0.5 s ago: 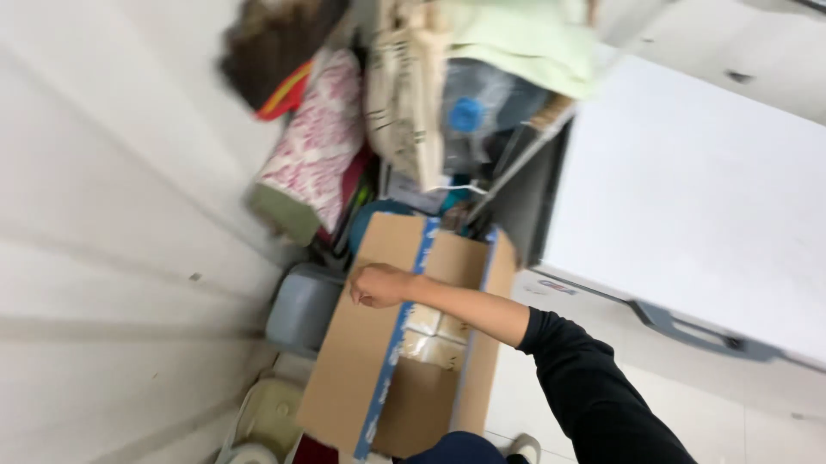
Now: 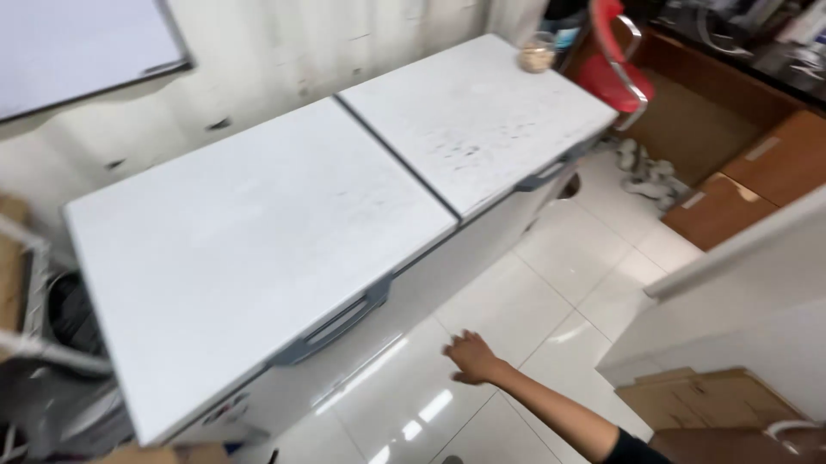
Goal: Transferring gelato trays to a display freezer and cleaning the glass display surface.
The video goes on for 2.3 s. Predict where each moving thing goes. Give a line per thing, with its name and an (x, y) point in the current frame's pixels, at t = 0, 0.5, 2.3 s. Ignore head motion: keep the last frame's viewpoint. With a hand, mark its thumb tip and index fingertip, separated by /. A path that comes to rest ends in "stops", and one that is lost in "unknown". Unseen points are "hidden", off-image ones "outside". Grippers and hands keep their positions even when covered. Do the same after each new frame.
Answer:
clear round jar of biscuits: (537, 53) (537, 53) outside
right hand: (446, 384)/(442, 362) (548, 303)/(543, 301) outside

